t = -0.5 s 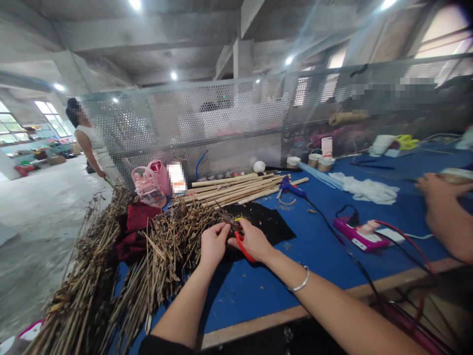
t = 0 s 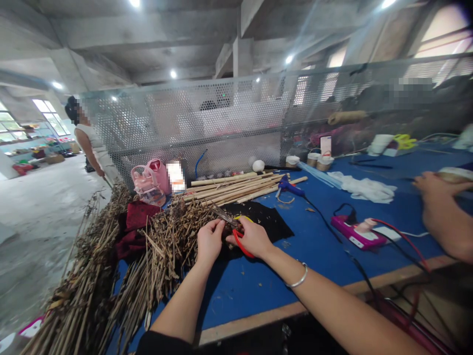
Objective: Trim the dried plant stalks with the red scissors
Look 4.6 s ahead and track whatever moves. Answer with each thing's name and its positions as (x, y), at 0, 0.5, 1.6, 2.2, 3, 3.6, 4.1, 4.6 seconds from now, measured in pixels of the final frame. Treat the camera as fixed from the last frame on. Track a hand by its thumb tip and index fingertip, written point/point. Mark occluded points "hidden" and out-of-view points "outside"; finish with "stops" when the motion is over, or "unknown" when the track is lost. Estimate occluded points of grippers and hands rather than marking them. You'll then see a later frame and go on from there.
left hand: (224, 222)/(227, 223) (225, 222)/(229, 224) (225, 220)/(227, 220) (222, 220)/(224, 222) (219, 220)/(223, 223) (217, 216)/(218, 218) stops

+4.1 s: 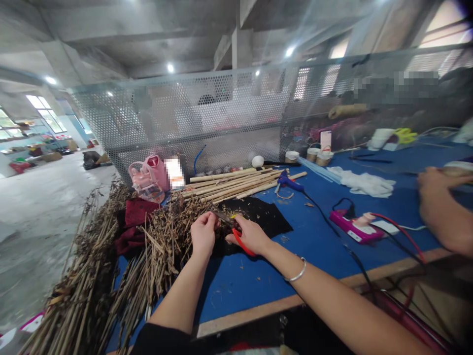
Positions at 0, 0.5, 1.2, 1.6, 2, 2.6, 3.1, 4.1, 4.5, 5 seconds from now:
red-handled scissors: (234, 231) (234, 230) (234, 230) (234, 230) (243, 225) (249, 214) (246, 217) (249, 209) (254, 207) (256, 205)
left hand: (216, 212)/(218, 214) (214, 213)/(217, 214) (215, 215)/(219, 219) (215, 215)/(218, 216) (213, 217)/(213, 217) (205, 227)/(206, 223) (202, 217)/(203, 218) (232, 222)/(236, 220) (208, 225)/(215, 217) (223, 218)/(222, 215)
right hand: (228, 238)/(233, 227) (227, 236)/(237, 232) (227, 236)/(236, 231) (227, 236)/(236, 233) (236, 232)/(241, 228) (243, 216)/(250, 216) (238, 221)/(245, 220) (240, 216)/(244, 215) stops

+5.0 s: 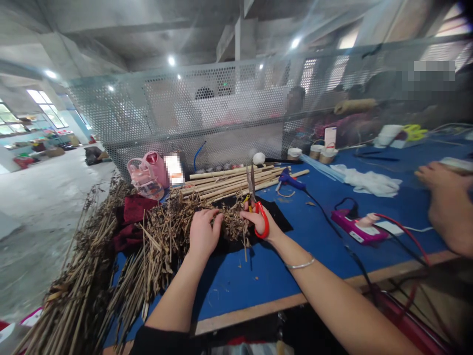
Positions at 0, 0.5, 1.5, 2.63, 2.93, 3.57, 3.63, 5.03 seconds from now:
red-handled scissors: (255, 204) (254, 204) (257, 204) (267, 200) (261, 201) (252, 205) (250, 204) (261, 201)
small bunch of thin dried stalks: (245, 223) (250, 224) (253, 223) (260, 217) (257, 219) (248, 228) (247, 226) (242, 222)
left hand: (221, 217)/(220, 213) (225, 220)/(227, 221) (214, 218)/(216, 222) (207, 206)/(212, 206) (204, 215)/(209, 210) (224, 216)/(224, 215) (231, 214)/(230, 214) (242, 224)/(237, 240)
right hand: (241, 212)/(244, 210) (241, 212)/(244, 210) (244, 210)/(250, 209) (252, 204)/(258, 205) (249, 208)/(252, 208) (240, 214)/(245, 211) (238, 216)/(243, 212) (244, 206)/(250, 204)

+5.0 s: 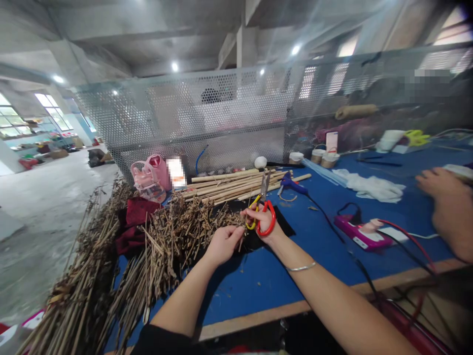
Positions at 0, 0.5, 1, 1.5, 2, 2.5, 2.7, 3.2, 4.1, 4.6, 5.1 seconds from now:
red-handled scissors: (263, 205) (250, 210) (271, 203) (269, 204) (257, 208) (245, 214) (244, 216) (242, 219) (241, 225) stops
small bunch of thin dried stalks: (245, 227) (238, 236) (252, 216) (250, 221) (245, 229) (237, 235) (238, 235) (239, 237) stops
left hand: (244, 228)/(240, 244) (237, 220)/(240, 229) (233, 225)/(226, 209) (206, 233)/(205, 227) (204, 217)/(201, 219) (242, 229)/(234, 215) (244, 231)/(235, 214) (241, 229)/(240, 222) (242, 233)/(240, 234) (242, 233)/(238, 233) (241, 229)/(237, 233)
right hand: (246, 210)/(253, 209) (235, 220)/(240, 218) (254, 207)/(261, 206) (253, 209)/(259, 208) (242, 217)/(249, 214) (236, 221)/(240, 222) (236, 221)/(241, 223) (234, 224)/(242, 227) (233, 234)/(241, 229) (231, 234)/(238, 231) (235, 231)/(244, 231)

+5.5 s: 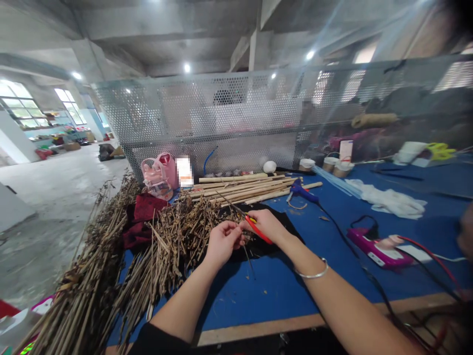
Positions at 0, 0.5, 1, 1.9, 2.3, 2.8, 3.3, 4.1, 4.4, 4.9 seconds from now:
red-handled scissors: (248, 220) (249, 224) (247, 226) (247, 227) (247, 227) (246, 228) (245, 228) (244, 228) stops
small bunch of thin dried stalks: (243, 239) (244, 240) (244, 241) (243, 239) (241, 238) (240, 236) (239, 235) (236, 230) (236, 232) (234, 229)
right hand: (241, 224)/(249, 228) (240, 234)/(244, 223) (238, 235)/(244, 227) (238, 237)/(244, 226) (240, 232)/(247, 229) (238, 239)/(242, 227) (237, 236)/(243, 230) (237, 238)/(243, 229) (236, 235)/(245, 231) (234, 239)/(240, 227)

